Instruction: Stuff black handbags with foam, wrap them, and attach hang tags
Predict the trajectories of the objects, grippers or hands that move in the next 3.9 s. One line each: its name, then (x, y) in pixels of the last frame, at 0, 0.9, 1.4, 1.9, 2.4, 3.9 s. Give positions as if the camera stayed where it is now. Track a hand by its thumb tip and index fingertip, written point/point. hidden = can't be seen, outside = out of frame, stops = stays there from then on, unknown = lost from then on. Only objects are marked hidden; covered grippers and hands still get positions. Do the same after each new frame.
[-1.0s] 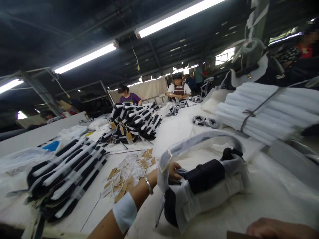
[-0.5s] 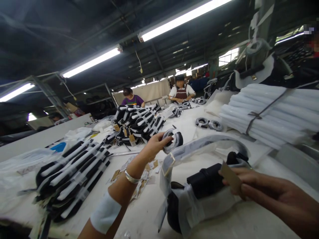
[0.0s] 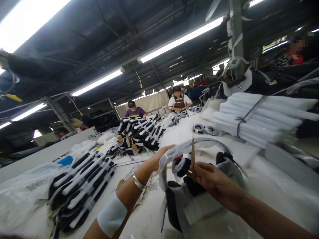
coiled wrapped shoulder strap: (171, 150) (175, 162) (177, 168) (177, 168) (177, 168) hidden
brown and white paper strip: (193, 161) (198, 176) (196, 182) (191, 171) (188, 166) (184, 157)
right hand: (194, 165)/(186, 168) (204, 184)/(197, 184) (204, 191)/(198, 192) (192, 174)/(184, 169) (189, 168)/(181, 164) (193, 171)/(188, 167)

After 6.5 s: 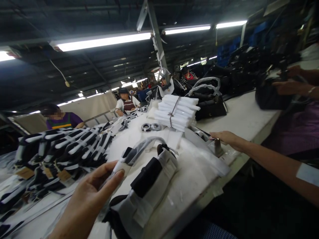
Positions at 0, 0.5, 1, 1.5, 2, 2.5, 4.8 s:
black handbag wrapped in foam: (147, 186) (146, 187) (146, 186) (145, 195) (143, 195) (142, 192) (147, 195)
brown and white paper strip: (122, 167) (121, 169) (125, 165) (135, 162) (136, 166) (133, 163) (151, 173)
piece of clear tape: hidden (216, 141) (211, 154) (136, 176) (136, 172) hidden hidden
left hand: (126, 169)/(123, 162) (124, 170)/(120, 163) (128, 168)/(125, 163) (135, 170)/(133, 165) (134, 178)/(133, 171) (131, 173)/(126, 159) (67, 152)/(70, 157)
right hand: (211, 131)/(210, 139) (222, 138)/(219, 141) (215, 153)/(213, 153) (136, 177)/(138, 182) (133, 175)/(142, 182) (147, 169)/(149, 151) (135, 160)/(133, 154)

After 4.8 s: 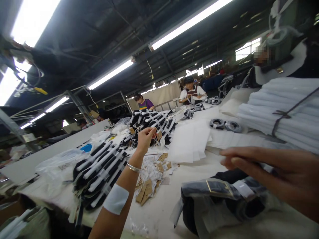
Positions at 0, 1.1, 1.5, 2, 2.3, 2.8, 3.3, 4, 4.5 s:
white hang tag with string: (159, 138) (214, 167) (234, 180) outside outside outside (193, 231) (197, 233) (190, 236)
left hand: (156, 127)/(156, 131) (205, 103)/(203, 79) (238, 107)/(235, 83) (203, 171)/(207, 167) (210, 183)/(210, 180) (204, 180)/(206, 176) (171, 171)/(175, 163) (177, 182)/(179, 168) (177, 183)/(176, 165)
right hand: (236, 166)/(227, 155) (214, 153)/(198, 143) (228, 162)/(205, 125) (241, 225)/outside (214, 205)/(205, 193) (212, 198)/(201, 188) (213, 232)/(203, 216) (214, 219)/(193, 210) (203, 222)/(190, 218)

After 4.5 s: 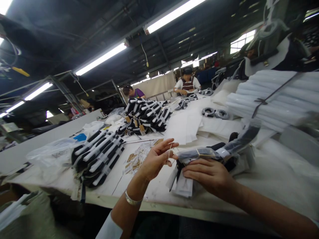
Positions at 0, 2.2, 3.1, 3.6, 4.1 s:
black handbag wrapped in foam: (214, 166) hidden hidden hidden (129, 96)

